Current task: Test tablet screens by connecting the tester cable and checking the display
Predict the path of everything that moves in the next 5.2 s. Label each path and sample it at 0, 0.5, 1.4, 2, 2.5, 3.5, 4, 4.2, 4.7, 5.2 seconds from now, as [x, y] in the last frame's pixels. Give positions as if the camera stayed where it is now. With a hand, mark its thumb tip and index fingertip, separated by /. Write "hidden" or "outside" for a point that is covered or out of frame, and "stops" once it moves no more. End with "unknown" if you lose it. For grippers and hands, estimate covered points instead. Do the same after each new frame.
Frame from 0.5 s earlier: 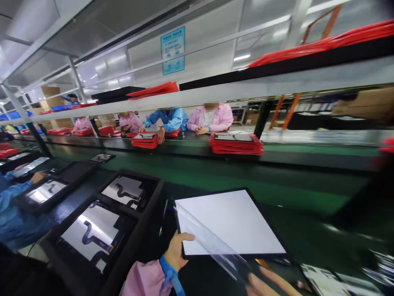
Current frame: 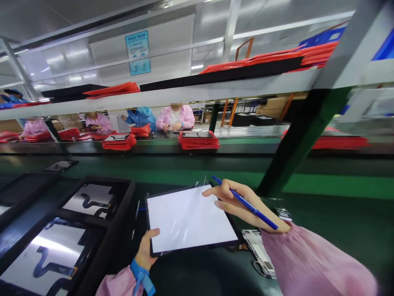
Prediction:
tablet screen with black ribbon cable: [191, 216] [192, 220] [197, 226] [195, 225] [189, 225] [190, 220] [190, 222] [190, 223] [191, 224] [210, 283]
blue pen: [246, 204] [251, 219] [249, 225] [255, 225] [217, 231] [255, 247] [282, 255] [280, 255] [277, 248] outside
right hand: [214, 197]/[234, 197] [223, 202]/[242, 214] [230, 203]/[244, 215] [236, 207]/[239, 215] [206, 216]/[202, 210] [227, 230]/[231, 230] [269, 240]/[266, 240] [266, 239]/[259, 237] [265, 236]/[257, 231] [269, 289]/[260, 287]

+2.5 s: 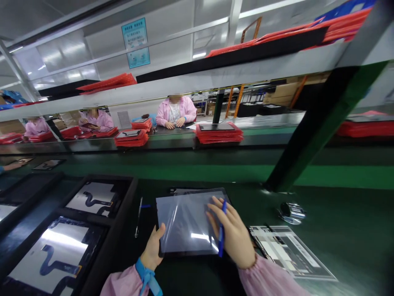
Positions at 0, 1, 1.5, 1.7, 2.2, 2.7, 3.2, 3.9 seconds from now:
tablet screen with black ribbon cable: [192, 223] [193, 218] [193, 219] [193, 220] [194, 222] [216, 283] stops
blue pen: [222, 229] [263, 246] [292, 253] [290, 252] [287, 245] outside outside [301, 294]
tester board with orange flex cable: [265, 244] [267, 245] [268, 246] [269, 245] [268, 244] [275, 246] stops
left hand: [167, 222]/[165, 213] [155, 223]/[163, 214] [158, 224]/[160, 215] unknown
right hand: [210, 214]/[206, 208] [233, 228]/[237, 228] [278, 237]/[274, 237] [275, 236]/[267, 233] [273, 233]/[265, 227] [279, 292]/[269, 288] [268, 263]/[255, 275] [262, 261]/[265, 279]

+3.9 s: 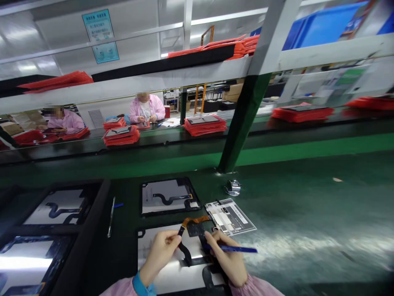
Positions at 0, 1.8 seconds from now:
tablet screen with black ribbon cable: [180, 259] [173, 166]
blue pen: [233, 248] [199, 180]
left hand: [185, 235]/[186, 244] [167, 193]/[167, 183]
right hand: [209, 232]/[213, 246] [203, 183]/[191, 178]

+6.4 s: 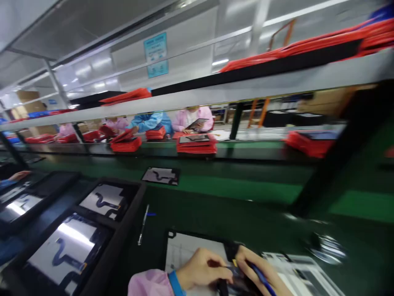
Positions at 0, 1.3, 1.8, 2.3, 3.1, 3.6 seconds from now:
tablet screen with black ribbon cable: [202, 263] [202, 263] [204, 266] [206, 269] [202, 228] [203, 229]
blue pen: [263, 280] [262, 293] [312, 286] [301, 284] [256, 260] [252, 264]
tester board with orange flex cable: [284, 273] [284, 273] [287, 277] [284, 278] [296, 280] [296, 280]
right hand: [238, 257]/[246, 275] [234, 258]/[243, 275] [291, 264]/[283, 248] [288, 262]/[281, 250] [237, 239]/[252, 219] [235, 251]/[251, 223]

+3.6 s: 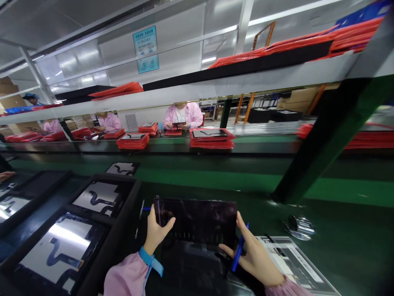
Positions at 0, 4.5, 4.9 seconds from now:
tablet screen with black ribbon cable: [196, 221] [207, 231] [202, 229]
blue pen: [239, 248] hidden [259, 235]
left hand: [172, 216]/[161, 200] [160, 208]/[178, 214] [159, 208]/[177, 211]

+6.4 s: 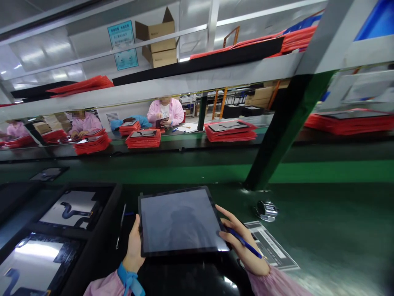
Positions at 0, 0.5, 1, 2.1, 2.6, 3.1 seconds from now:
tablet screen with black ribbon cable: [181, 221] [179, 220] [177, 221] [178, 273] [183, 265] [188, 266]
blue pen: [243, 241] [240, 243] [261, 243] hidden [275, 293] [249, 266]
left hand: [141, 214]/[152, 212] [143, 214]/[150, 211] [142, 214]/[150, 211] [137, 253]/[138, 271] [150, 265]/[160, 259] [155, 250]/[164, 246]
right hand: [218, 227]/[214, 205] [221, 232]/[216, 202] [247, 231]/[241, 220] unknown

